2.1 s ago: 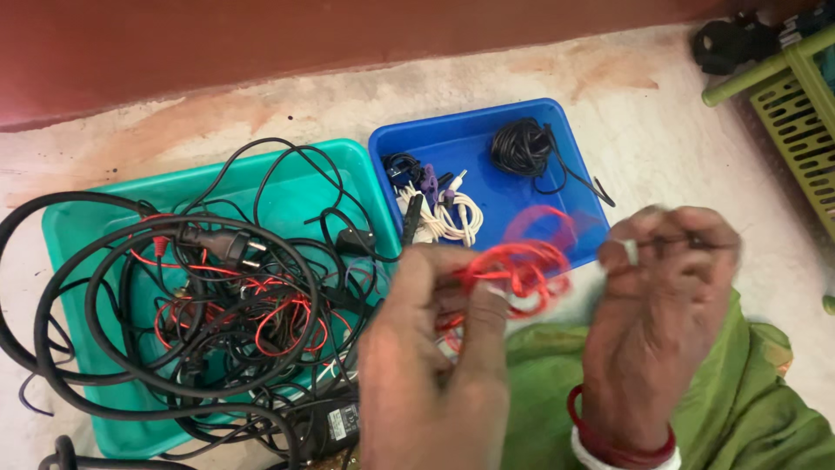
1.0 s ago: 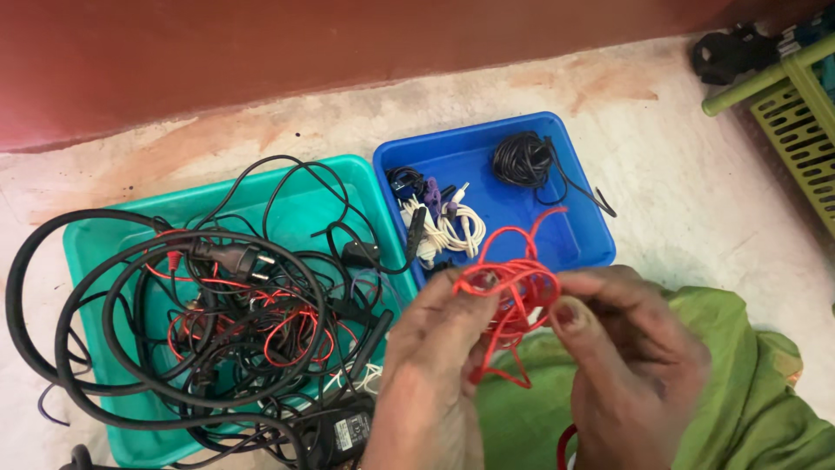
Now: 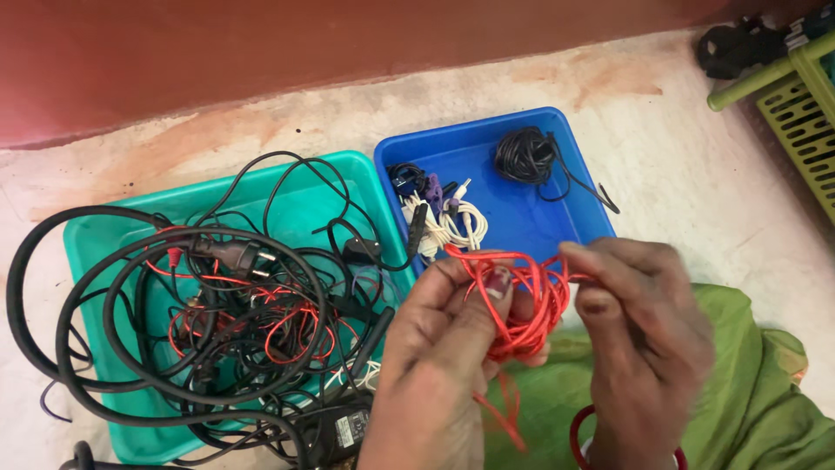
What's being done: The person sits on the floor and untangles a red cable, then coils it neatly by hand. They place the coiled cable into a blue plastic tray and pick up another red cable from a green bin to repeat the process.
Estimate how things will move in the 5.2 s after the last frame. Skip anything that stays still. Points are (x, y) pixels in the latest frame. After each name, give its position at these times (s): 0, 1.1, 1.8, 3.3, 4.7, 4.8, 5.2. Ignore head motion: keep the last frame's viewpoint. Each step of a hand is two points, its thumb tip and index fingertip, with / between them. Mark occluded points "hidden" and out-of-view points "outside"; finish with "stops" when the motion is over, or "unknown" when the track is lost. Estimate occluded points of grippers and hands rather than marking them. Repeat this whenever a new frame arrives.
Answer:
thin red cable: (522, 303) (517, 299) (520, 312) (506, 294) (565, 304) (564, 304) (551, 308)
left hand: (493, 282)/(511, 270) (496, 277)/(483, 253) (502, 288)/(487, 258) (467, 289)/(431, 289) (529, 329)/(509, 267) (532, 319)/(507, 277) (520, 313)/(469, 289)
right hand: (584, 290)/(583, 259) (583, 294)/(591, 273) (564, 307)/(570, 293) (693, 301)/(633, 297) (617, 316)/(581, 278) (615, 316)/(577, 285) (613, 308)/(568, 279)

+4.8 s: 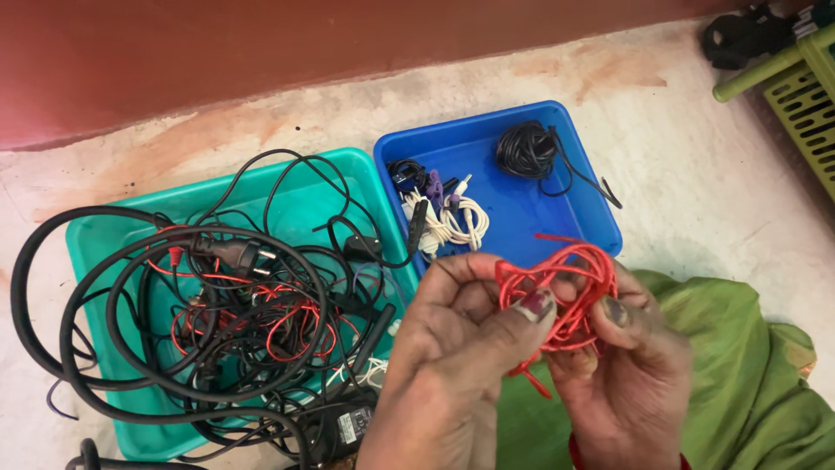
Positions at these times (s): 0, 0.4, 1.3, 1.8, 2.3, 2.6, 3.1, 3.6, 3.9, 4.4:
thin red cable: (564, 298) (550, 302) (519, 280) (547, 289) (500, 286) (511, 294) (543, 315) (546, 329) (511, 298) (503, 314)
left hand: (529, 313)/(505, 271) (518, 307)/(467, 283) (477, 275)/(435, 262) (503, 301)/(450, 273) (465, 299)/(428, 268) (485, 297)/(445, 259) (542, 351)/(532, 286) (497, 370)/(494, 311) (474, 339)/(476, 277) (529, 324)/(507, 295)
right hand: (616, 309)/(577, 278) (613, 302)/(568, 273) (774, 286)/(737, 298) (827, 284)/(769, 301) outside/(732, 338) (573, 311)/(587, 287) (631, 290)/(607, 290) (637, 258)/(606, 283) (621, 287)/(595, 286) (621, 270)/(621, 234)

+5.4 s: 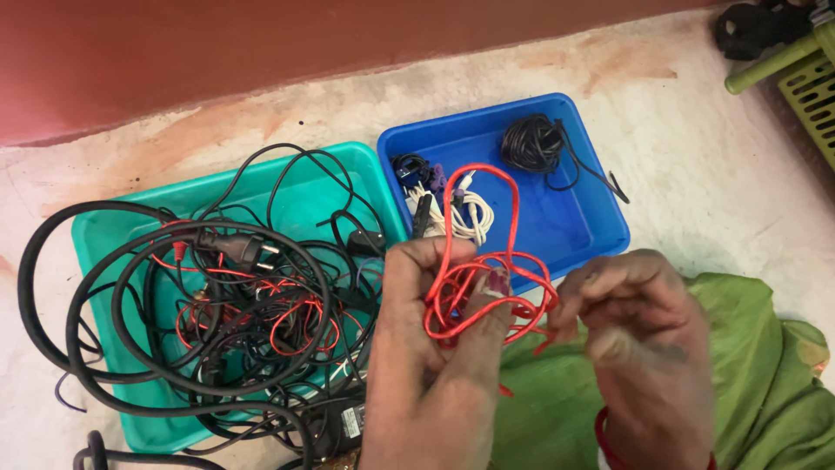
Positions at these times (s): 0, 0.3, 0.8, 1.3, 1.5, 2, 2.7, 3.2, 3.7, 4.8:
thin red cable: (483, 285) (490, 279) (460, 275) (480, 318) (488, 301) (499, 343) (548, 331) (538, 327) (506, 313) (507, 289)
left hand: (501, 297)/(472, 262) (507, 310)/(474, 253) (394, 252)/(417, 251) (428, 271)/(419, 264) (424, 270)/(425, 264) (456, 263)/(471, 268) (560, 357)/(537, 317) (527, 325)/(521, 310) (477, 285)/(471, 272) (501, 294)/(469, 273)
right hand: (601, 341)/(598, 297) (572, 310)/(582, 300) (667, 273)/(689, 287) (702, 274)/(724, 285) (770, 325)/(710, 312) (639, 228)/(597, 264) (619, 302)/(601, 302) (600, 300)/(601, 288) (635, 303)/(570, 279) (558, 275)/(558, 266)

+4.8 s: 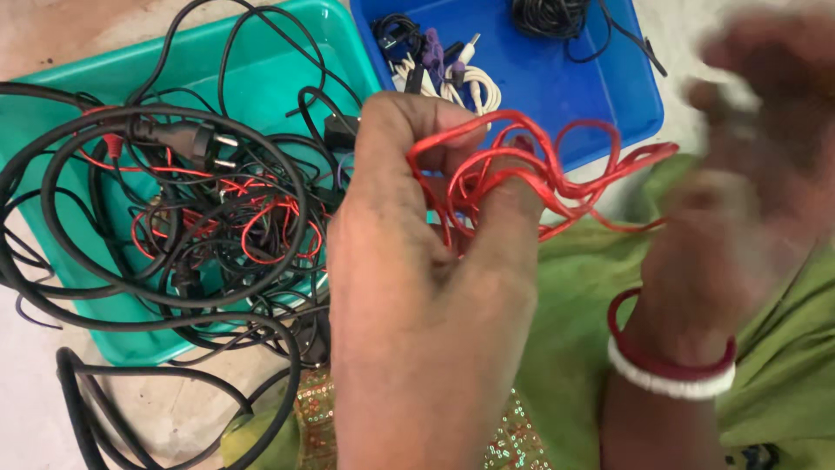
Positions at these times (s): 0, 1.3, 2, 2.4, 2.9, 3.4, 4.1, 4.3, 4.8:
thin red cable: (522, 170) (474, 134) (540, 197) (492, 269) (579, 211) (580, 227) (668, 371) outside outside
left hand: (513, 178)/(470, 149) (406, 146)/(401, 126) (491, 112)/(553, 127) (315, 57)/(452, 67) (500, 85)/(582, 134) (604, 124)/(645, 176) (340, 155)/(454, 204) (254, 209)/(323, 250) outside
right hand: (589, 156)/(589, 146) (794, 206)/(740, 207) (600, 198)/(603, 169) (625, 157)/(654, 125) (629, 226)/(583, 157) (715, 186)/(569, 138) outside unknown

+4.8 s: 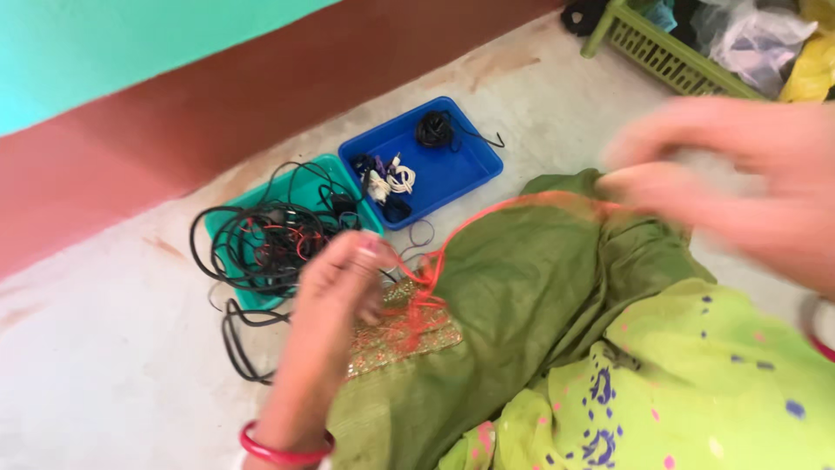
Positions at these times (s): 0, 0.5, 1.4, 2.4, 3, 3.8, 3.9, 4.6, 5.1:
thin red cable: (428, 274) (524, 374) outside (577, 456) outside (597, 465) outside (503, 393) (483, 431)
left hand: (368, 249)/(390, 268) (480, 357)/(457, 378) (558, 439)/(525, 457) (517, 422)/(516, 419) (471, 405)/(469, 404) (471, 415)/(462, 424) (470, 428)/(449, 434) (367, 436)/(399, 341) (449, 362)/(478, 376)
right hand: (585, 202)/(595, 130) (526, 369)/(505, 351) outside (580, 419)/(541, 356) (545, 378)/(534, 367) (541, 387)/(535, 365) (547, 385)/(539, 366) (519, 396)/(495, 383) outside/(549, 469)

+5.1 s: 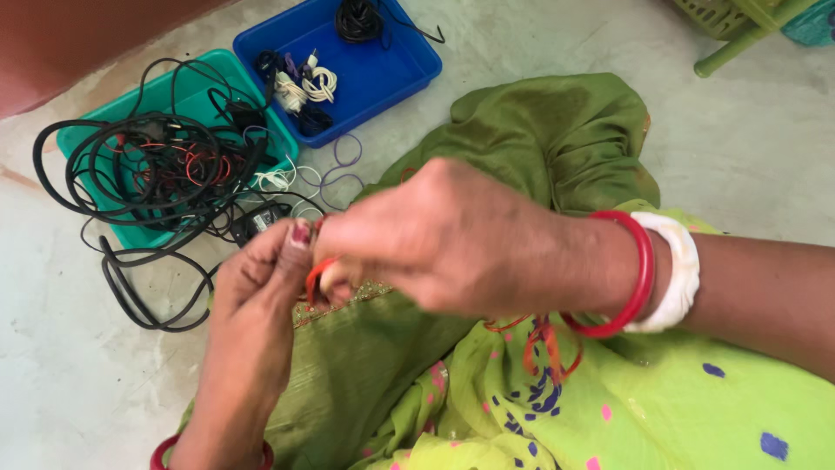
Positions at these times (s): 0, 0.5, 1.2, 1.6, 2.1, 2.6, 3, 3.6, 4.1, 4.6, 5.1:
thin red cable: (320, 277) (341, 247) (362, 285) (310, 227) (378, 323) (400, 286) (324, 247) (383, 297) (316, 209) (416, 297) (310, 223)
left hand: (306, 232)/(348, 249) (324, 269)/(356, 277) (326, 233)/(335, 250) (219, 216)/(220, 167) (366, 282)/(416, 305) (389, 300)/(414, 338) (288, 233)/(350, 228) (368, 265)/(414, 287) (282, 198)/(316, 142) (374, 282)/(442, 292) (321, 233)/(326, 185)
right hand: (345, 289)/(350, 285) (366, 225)/(356, 218) (386, 306)/(361, 277) (428, 286)/(426, 257) (405, 310)/(396, 297) (405, 230)/(399, 220) (414, 248)/(392, 246) (398, 270)/(402, 251) (416, 299)/(407, 271) (422, 211)/(434, 209) (370, 298)/(384, 275)

